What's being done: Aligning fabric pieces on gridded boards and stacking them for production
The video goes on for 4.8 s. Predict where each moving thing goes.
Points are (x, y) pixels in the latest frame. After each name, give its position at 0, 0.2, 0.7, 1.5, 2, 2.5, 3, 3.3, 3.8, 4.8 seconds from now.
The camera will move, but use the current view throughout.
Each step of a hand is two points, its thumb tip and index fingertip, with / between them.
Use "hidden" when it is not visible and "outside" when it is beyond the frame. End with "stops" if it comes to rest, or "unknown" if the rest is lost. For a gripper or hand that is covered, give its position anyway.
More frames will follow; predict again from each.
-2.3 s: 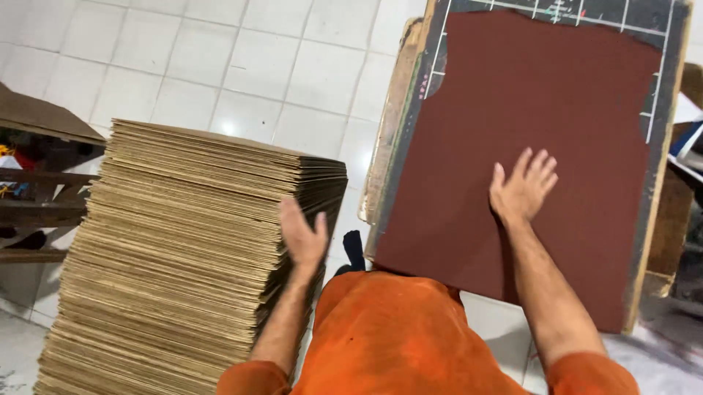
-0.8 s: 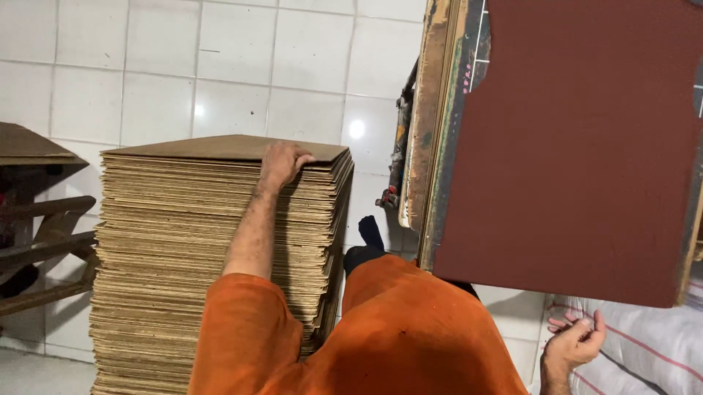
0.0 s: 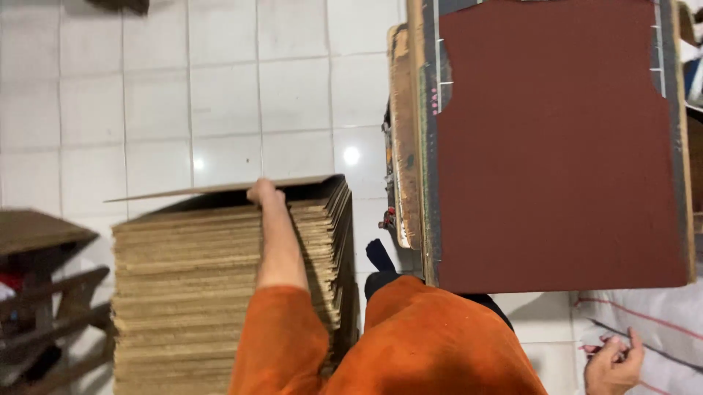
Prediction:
black gridded board with pink stain: (233, 190) (233, 173) (301, 165) (579, 173) (546, 152) (561, 134) (561, 135) (569, 128) (571, 123) (564, 128)
left hand: (264, 184)/(258, 183) (251, 180)/(237, 174) (336, 333)/(337, 316) (422, 316)/(428, 326) (425, 240)/(412, 245) (435, 243)/(411, 236) (439, 245)/(417, 236) (449, 249)/(424, 238) (445, 240)/(427, 242) (458, 245)/(435, 239)
right hand: (619, 338)/(634, 326) (626, 317)/(637, 299) (414, 177)/(378, 165) outside outside/(688, 241) outside (691, 249)/outside (701, 244)/outside outside outside

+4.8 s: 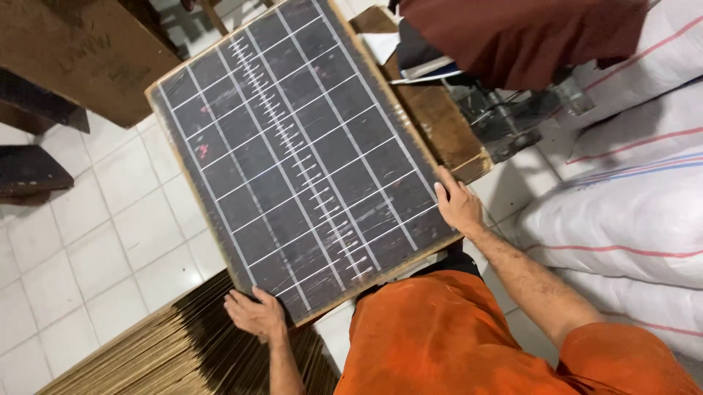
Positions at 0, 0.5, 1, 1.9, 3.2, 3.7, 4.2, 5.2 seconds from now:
maroon fabric shirt panel: (522, 33) (522, 33) (538, 8) outside outside (296, 261) (166, 196) (189, 2)
left hand: (253, 288)/(233, 292) (379, 238)/(353, 233) (390, 235)/(366, 229) (411, 257)/(391, 247) outside outside/(23, 377) outside (54, 100)/(71, 94)
right hand: (439, 182)/(442, 169) (521, 92)/(527, 94) (531, 115)/(536, 113) (660, 34)/(669, 26) unknown

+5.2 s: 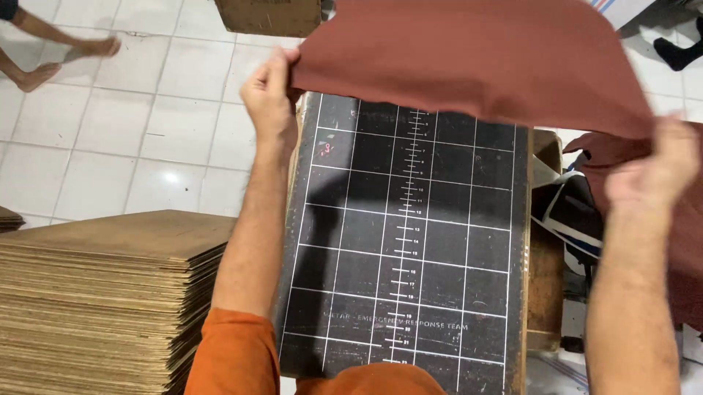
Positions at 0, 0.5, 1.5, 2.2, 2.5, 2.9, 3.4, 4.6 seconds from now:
maroon fabric shirt panel: (467, 60) (422, 147) (413, 224) (413, 241) (410, 250) (410, 254) stops
left hand: (283, 59)/(299, 60) (306, 197)/(307, 180) (283, 320)/(280, 302) (270, 350)/(273, 331) (268, 354)/(258, 336) (264, 367)/(254, 354) (265, 376)/(249, 363) (266, 379)/(250, 365)
right hand: (655, 123)/(651, 111) (526, 236)/(516, 211) (517, 363)/(511, 332) (513, 389)/(523, 355) (510, 394)/(529, 359) outside/(529, 375) outside/(518, 379) outside/(511, 387)

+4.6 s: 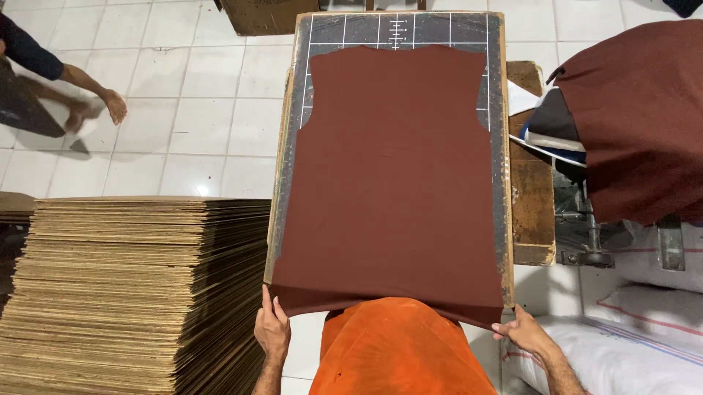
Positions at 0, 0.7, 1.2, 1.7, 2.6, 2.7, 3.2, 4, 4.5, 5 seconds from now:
left hand: (277, 299)/(262, 287) (264, 286)/(250, 280) (389, 263)/(384, 237) (391, 264)/(390, 237) (390, 261)/(388, 234) (389, 261)/(387, 235) (389, 263)/(387, 237) (378, 267)/(378, 245) (205, 198)/(208, 197) (187, 199)/(188, 196)
right hand: (492, 324)/(512, 306) (530, 299)/(546, 285) (467, 242)/(473, 229) (485, 141)/(500, 140) (451, 169)/(473, 151) (463, 174)/(494, 159) (460, 246)/(489, 229) (443, 263)/(467, 239) (424, 255)/(444, 253) (406, 298)/(427, 305)

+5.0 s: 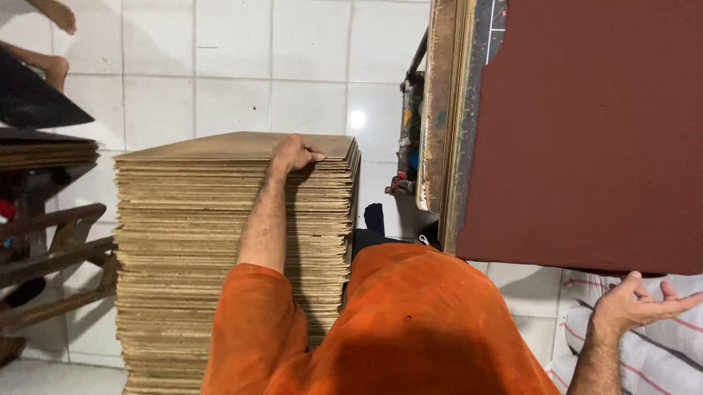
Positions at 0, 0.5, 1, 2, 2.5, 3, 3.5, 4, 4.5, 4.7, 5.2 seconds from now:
black gridded board with orange marks: (242, 146) (241, 132) (258, 136) outside (699, 213) (666, 180) (682, 144) (691, 139) (659, 144) (659, 138) (690, 117)
left hand: (325, 158)/(322, 154) (326, 121)/(285, 103) (276, 123)/(264, 123) (528, 325)/(586, 335) (433, 257)/(410, 235) (371, 222)/(370, 233) (381, 206)/(378, 220) (407, 202)/(400, 213) (419, 203)/(402, 205) (423, 211)/(401, 207) (427, 219)/(411, 210)
right hand: (636, 277)/outside (623, 305)/(690, 311) (644, 365)/outside outside outside outside (686, 243)/(676, 246) (690, 248)/(684, 245) (678, 230)/(677, 224) (682, 235)/(686, 226) (702, 247)/outside

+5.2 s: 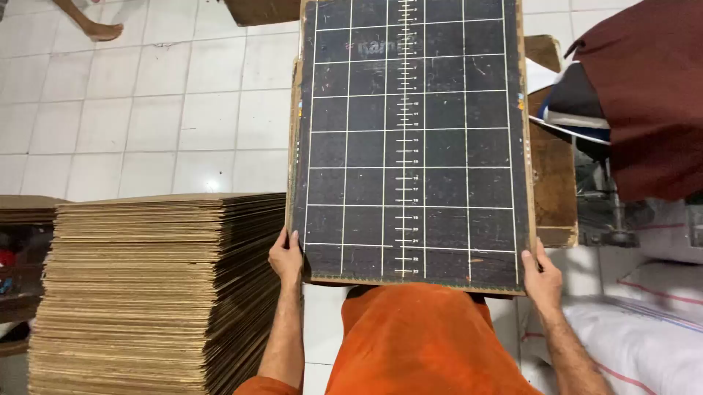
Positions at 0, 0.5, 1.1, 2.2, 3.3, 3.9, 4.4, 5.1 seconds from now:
black gridded board with orange marks: (409, 137) (406, 135) (409, 143) (439, 139) stops
maroon fabric shirt panel: (650, 93) (650, 93) (650, 93) (650, 93) outside outside outside outside
left hand: (294, 231)/(284, 225) (285, 226)/(292, 238) (287, 228)/(284, 237) (587, 244)/(568, 220) (641, 201)/(652, 223) (672, 238)/(645, 229) outside outside
right hand: (525, 253)/(536, 241) (538, 241)/(526, 263) (534, 238)/(525, 253) (624, 207)/(631, 209) (702, 233)/(701, 234) outside outside outside

